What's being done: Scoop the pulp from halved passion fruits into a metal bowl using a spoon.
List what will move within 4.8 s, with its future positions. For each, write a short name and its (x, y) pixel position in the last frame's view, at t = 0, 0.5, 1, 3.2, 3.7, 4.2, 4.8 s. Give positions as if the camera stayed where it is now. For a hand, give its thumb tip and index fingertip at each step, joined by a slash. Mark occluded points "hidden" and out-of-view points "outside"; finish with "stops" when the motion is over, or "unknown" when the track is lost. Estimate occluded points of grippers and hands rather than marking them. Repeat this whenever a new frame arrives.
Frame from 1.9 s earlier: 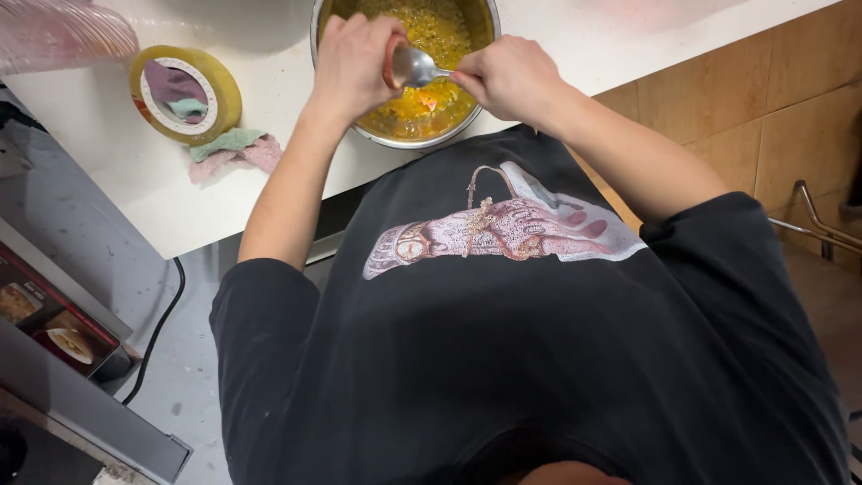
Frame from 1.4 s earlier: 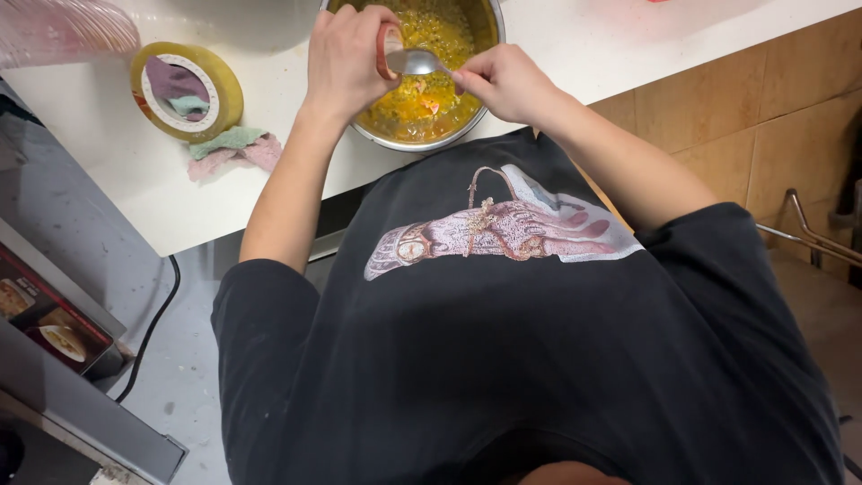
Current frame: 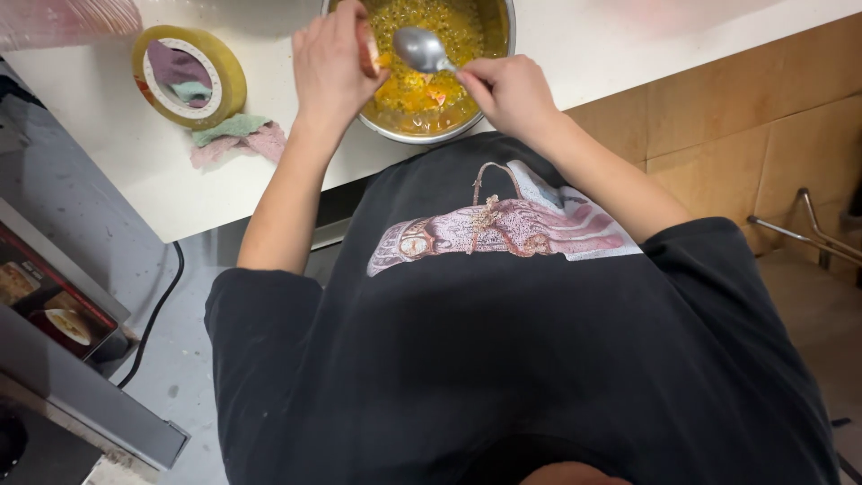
metal spoon: (434, 58) (414, 89) (401, 80) hidden outside outside (427, 56)
passion fruit half: (366, 48) (353, 65) (364, 71) hidden hidden outside hidden
left hand: (384, 70)/(364, 18) (355, 95)/(335, 42) (360, 97)/(341, 43) (530, 18)/outside unknown
right hand: (463, 74)/(464, 76) (439, 105)/(443, 108) (426, 97)/(433, 99) unknown

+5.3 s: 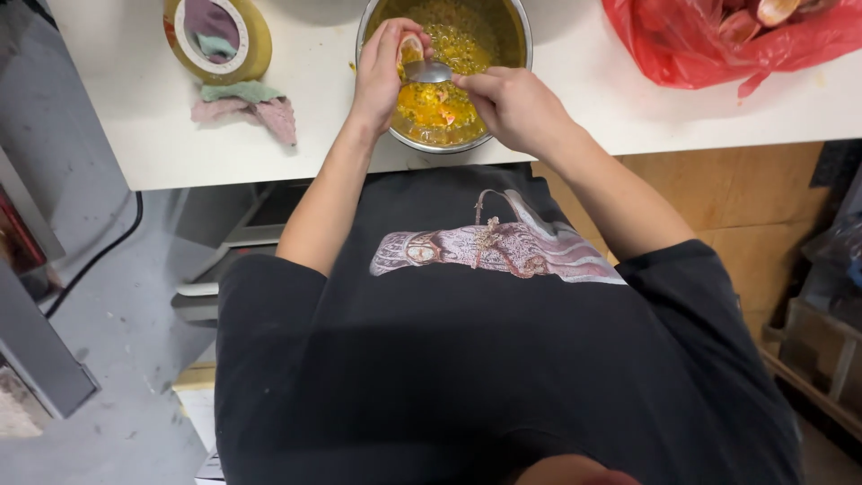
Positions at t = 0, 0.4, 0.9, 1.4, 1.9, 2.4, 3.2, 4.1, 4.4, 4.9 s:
metal spoon: (439, 74) (423, 76) (410, 80) (422, 70) (433, 72) (428, 92) (430, 104) (389, 98) (408, 92) (379, 87)
passion fruit half: (409, 54) (397, 49) (390, 43) (397, 44) (407, 49) (414, 40) (385, 41) (398, 52) (388, 46) (386, 56)
left hand: (392, 25)/(419, 32) (391, 27)/(413, 37) (388, 28)/(411, 37) (389, 29)/(411, 40) (393, 34)/(413, 42) (394, 27)/(413, 37) (354, 29)/(374, 31) (346, 51)/(357, 44) (333, 44)/(345, 37) (333, 48)/(347, 40)
right hand: (473, 95)/(456, 79) (455, 102)/(437, 85) (449, 114)/(425, 88) (456, 99)/(436, 75) (457, 101)/(448, 86) (459, 117)/(443, 105) (457, 133)/(443, 115) (419, 130)/(400, 106) (430, 120)/(415, 101) (404, 117)/(392, 97)

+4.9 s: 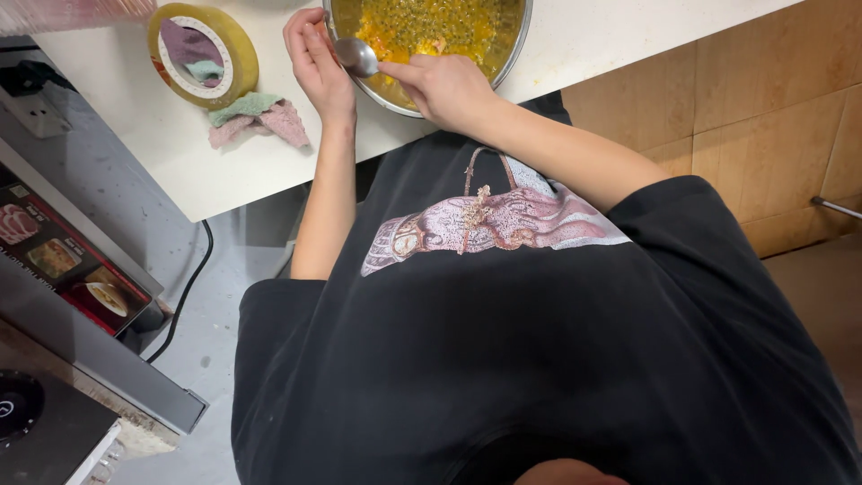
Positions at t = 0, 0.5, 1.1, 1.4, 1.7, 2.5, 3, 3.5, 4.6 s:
metal spoon: (365, 61) (365, 64) (361, 38) (381, 36) (407, 45) (656, 9) (693, 5) (660, 3) (352, 90)
passion fruit half: (326, 43) (313, 43) (280, 56) (272, 66) (285, 71) outside outside outside hidden
passion fruit half: hidden hidden hidden hidden hidden hidden hidden outside (342, 83)
left hand: (309, 31)/(322, 16) (286, 34)/(300, 14) (260, 49)/(277, 24) (266, 55)/(283, 32) (273, 52)/(302, 33) unknown
right hand: (401, 86)/(382, 67) (405, 89)/(380, 72) (398, 58)/(376, 40) (417, 60)/(398, 43) (445, 60)/(431, 49) (675, 48)/(676, 21) (715, 42)/(711, 16) (688, 43)/(678, 16) (402, 111)/(377, 95)

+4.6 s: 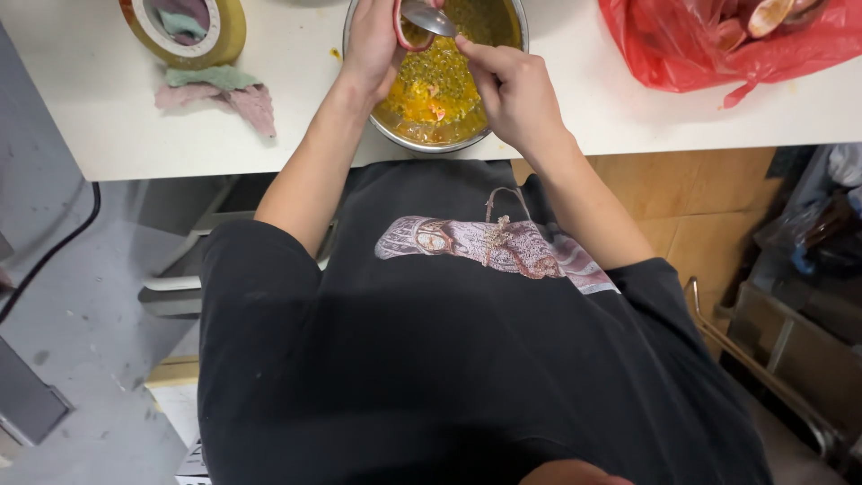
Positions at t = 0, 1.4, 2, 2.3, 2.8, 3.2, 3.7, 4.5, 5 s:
metal spoon: (438, 24) (433, 43) (437, 57) (440, 66) (455, 79) (447, 85) (431, 87) (381, 77) (391, 78)
passion fruit half: (411, 23) (395, 30) (411, 33) (411, 37) (402, 30) (375, 25) (360, 31) (344, 40) (345, 39)
left hand: outside outside/(397, 30) outside/(418, 17) outside/(423, 15) outside/(417, 14) outside/(382, 3) outside (340, 12)/(345, 15) (338, 15)/(346, 12)
right hand: (478, 65)/(461, 38) (465, 78)/(459, 55) (468, 79)/(465, 75) (462, 93)/(467, 98) (471, 104)/(480, 114) (469, 106)/(470, 108) (456, 108)/(453, 105) (404, 96)/(404, 96) (410, 97)/(411, 96)

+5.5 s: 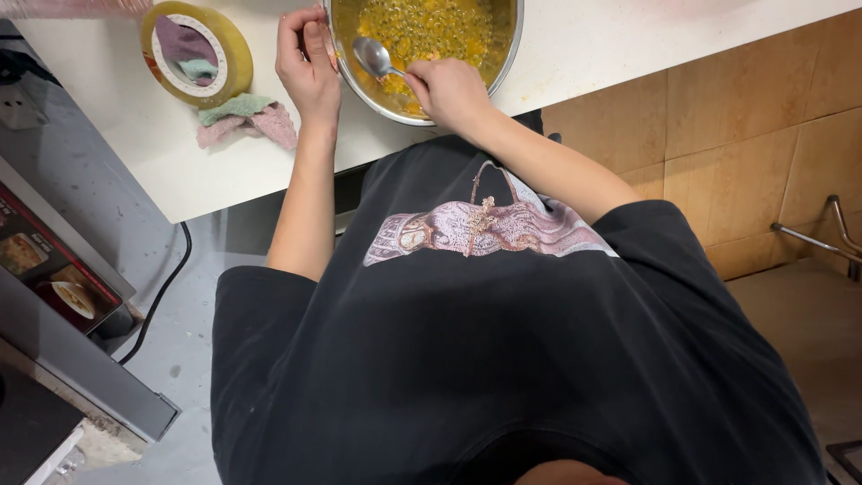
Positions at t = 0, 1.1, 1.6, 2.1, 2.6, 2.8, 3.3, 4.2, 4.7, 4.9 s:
metal spoon: (382, 63) (527, 50) (550, 53) (541, 47) (420, 22) (321, 25) (216, 27) (243, 54) (238, 45) (255, 67)
passion fruit half: hidden hidden hidden hidden outside (272, 18) (224, 33) (240, 30) (231, 17) (236, 27)
right hand: (406, 78)/(409, 78) (548, 80)/(538, 84) (573, 83)/(561, 87) (566, 75)/(556, 80) (463, 51)/(449, 40) (381, 54)/(355, 20) (277, 55)/(246, 35) (303, 92)/(266, 64) (289, 78)/(258, 55) (299, 93)/(271, 72)

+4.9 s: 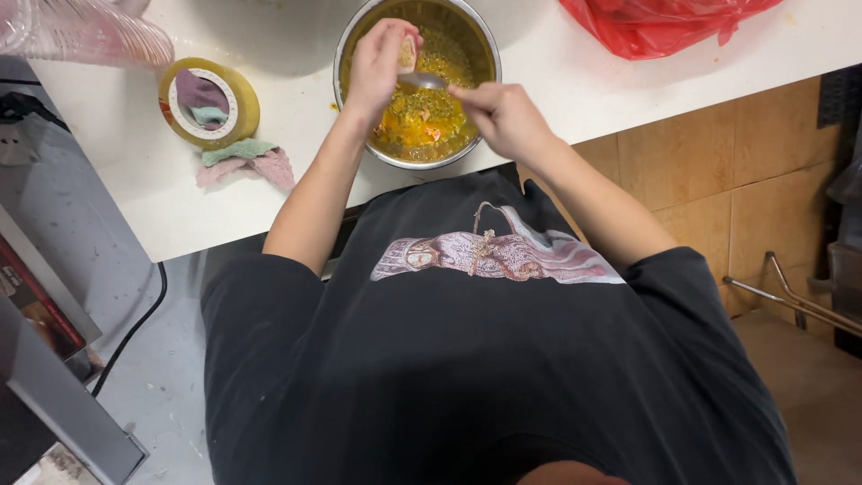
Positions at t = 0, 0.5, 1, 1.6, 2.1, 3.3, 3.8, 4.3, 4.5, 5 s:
metal spoon: (432, 82) (427, 83) (446, 92) (441, 88) (430, 106) hidden (493, 108) (488, 115) (489, 105) (474, 72)
passion fruit half: (405, 51) (403, 49) (387, 54) (387, 54) (387, 57) hidden hidden hidden hidden hidden
passion fruit half: hidden hidden hidden hidden hidden hidden hidden hidden outside (433, 75)
left hand: (398, 26)/(417, 35) (391, 23)/(409, 29) (364, 25)/(384, 24) (359, 25)/(385, 27) (355, 30)/(376, 29) unknown
right hand: (466, 107)/(446, 87) (464, 114)/(446, 90) (473, 118)/(456, 99) (470, 111)/(469, 104) (460, 125)/(459, 118) (511, 123)/(510, 122) (516, 122)/(514, 123) (514, 129)/(511, 131) (513, 129)/(511, 129) (509, 99)/(495, 78)

